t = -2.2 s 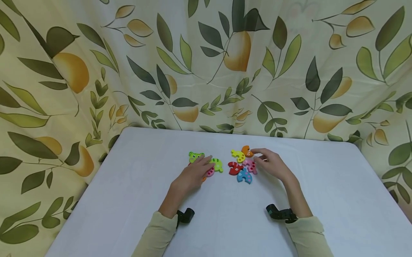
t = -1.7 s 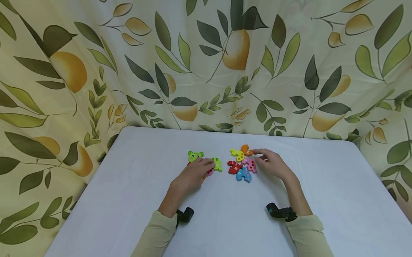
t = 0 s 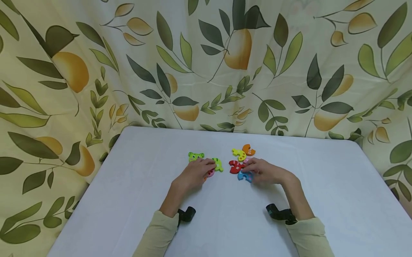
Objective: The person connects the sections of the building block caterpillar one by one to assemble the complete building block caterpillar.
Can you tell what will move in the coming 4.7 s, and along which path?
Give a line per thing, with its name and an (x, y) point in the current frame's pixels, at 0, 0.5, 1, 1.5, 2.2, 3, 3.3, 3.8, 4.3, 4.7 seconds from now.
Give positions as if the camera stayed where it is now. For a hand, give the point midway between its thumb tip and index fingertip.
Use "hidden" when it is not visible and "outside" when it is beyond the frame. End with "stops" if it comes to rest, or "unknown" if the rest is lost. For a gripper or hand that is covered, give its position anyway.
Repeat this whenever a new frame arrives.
blue caterpillar block: (245, 176) (244, 174) (243, 175) (238, 175) (224, 167) (222, 166) (222, 166) (222, 167) stops
right hand: (253, 176) (252, 176) (248, 177) (243, 177) (226, 167) (225, 167) (225, 167) (226, 168) (227, 170) (234, 161)

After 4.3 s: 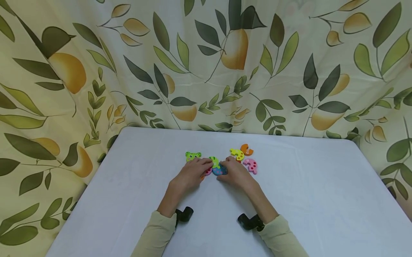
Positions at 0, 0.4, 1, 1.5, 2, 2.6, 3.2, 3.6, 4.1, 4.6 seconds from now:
yellow caterpillar block: (238, 154) (238, 154) (236, 154) (237, 156) (239, 159) (242, 162) (234, 164) (228, 172) stops
right hand: (225, 170) (232, 160) (244, 159) (246, 162) (247, 165) (249, 167) (238, 163) (230, 174) (231, 177) (230, 173)

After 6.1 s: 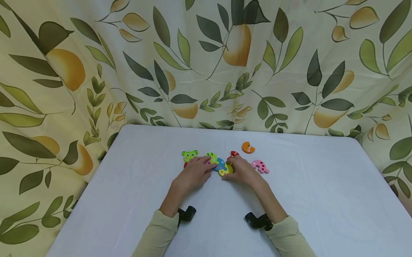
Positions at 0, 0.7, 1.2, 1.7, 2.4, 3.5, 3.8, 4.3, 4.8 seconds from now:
red caterpillar block: (234, 155) (234, 155) (234, 155) (234, 155) (235, 159) (236, 162) stops
left hand: (221, 169) (224, 170) (229, 174) (230, 176) (229, 178) (232, 172) stops
right hand: (231, 170) (241, 164) (266, 154) (262, 157) (242, 162) (240, 165) (241, 168) (241, 164) (239, 166)

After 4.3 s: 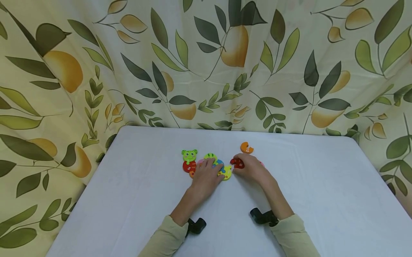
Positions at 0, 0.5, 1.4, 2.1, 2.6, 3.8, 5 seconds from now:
pink caterpillar block: (263, 165) (263, 165) (263, 165) (263, 165) hidden (257, 164) (240, 160)
right hand: (240, 164) (237, 166) (235, 167) (235, 169) (251, 159) (260, 167) (244, 162)

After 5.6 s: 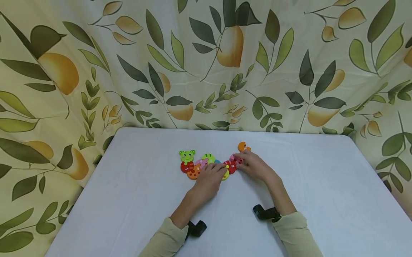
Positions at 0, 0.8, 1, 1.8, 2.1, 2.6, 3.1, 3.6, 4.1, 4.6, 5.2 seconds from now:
orange caterpillar tail block: (244, 148) (244, 148) (244, 148) (244, 148) (244, 148) (244, 148) (244, 147) (244, 147) (245, 151) (250, 156) (247, 165)
right hand: (242, 162) (241, 162) (241, 162) (241, 162) (241, 162) (255, 151) (251, 148) (249, 147) (249, 152) (252, 155) (249, 165)

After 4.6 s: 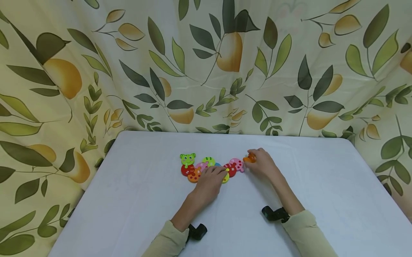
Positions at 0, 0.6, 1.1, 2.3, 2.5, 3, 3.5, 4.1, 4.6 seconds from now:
green-headed caterpillar block chain: (196, 168) (196, 168) (196, 168) (198, 167) (198, 168) (198, 167) (200, 166) (205, 163) (205, 163)
red caterpillar block: (230, 170) (230, 170) (230, 170) (230, 170) (230, 170) (230, 169) (232, 168) (238, 166) (238, 166)
pink caterpillar block: (237, 165) (237, 165) (237, 165) (237, 165) (237, 165) (236, 164) (238, 163) (244, 161) (244, 160)
orange caterpillar tail block: (250, 159) (247, 168) (244, 169) (245, 169) (244, 170) (244, 170) (245, 169) (252, 166) (252, 167)
right hand: (252, 158) (249, 168) (248, 169) (247, 169) (247, 170) (247, 171) (249, 170) (255, 167) (256, 167)

